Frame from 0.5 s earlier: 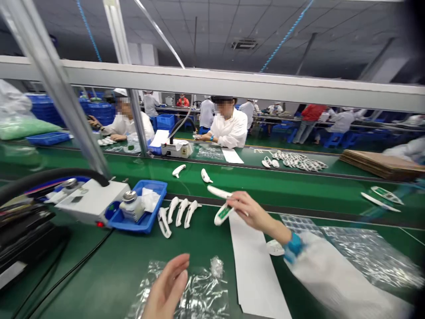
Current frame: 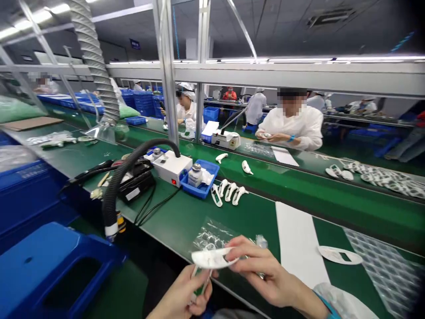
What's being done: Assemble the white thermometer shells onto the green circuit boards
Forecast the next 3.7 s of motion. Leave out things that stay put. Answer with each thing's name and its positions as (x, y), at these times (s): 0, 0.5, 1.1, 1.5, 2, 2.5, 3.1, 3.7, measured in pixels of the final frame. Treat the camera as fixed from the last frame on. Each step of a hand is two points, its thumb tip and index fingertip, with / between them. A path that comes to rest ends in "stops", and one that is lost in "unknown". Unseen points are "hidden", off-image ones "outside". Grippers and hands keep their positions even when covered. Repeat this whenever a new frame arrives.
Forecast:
white thermometer body with green circuit board: (201, 282) (178, 281) (175, 281) (183, 275) (191, 274) (188, 275) (185, 275) (134, 273)
white thermometer front shell: (214, 258) (189, 314) (187, 301) (199, 290) (209, 290) (206, 291) (203, 288) (159, 268)
small clear display lens: hidden hidden hidden (245, 255) (241, 259) (210, 268) (206, 266) (158, 253)
left hand: (210, 266)/(214, 276) (195, 300)/(194, 270) (187, 288)/(190, 283) (200, 282)/(199, 286) (210, 281)/(205, 287) (207, 281)/(203, 288) (204, 280)/(201, 289) (131, 268)/(143, 266)
right hand: (242, 272)/(228, 277) (200, 275)/(189, 271) (240, 230)/(239, 235) (249, 250)/(247, 256) (241, 257)/(243, 268) (217, 265)/(217, 273) (210, 268)/(215, 271) (154, 256)/(153, 261)

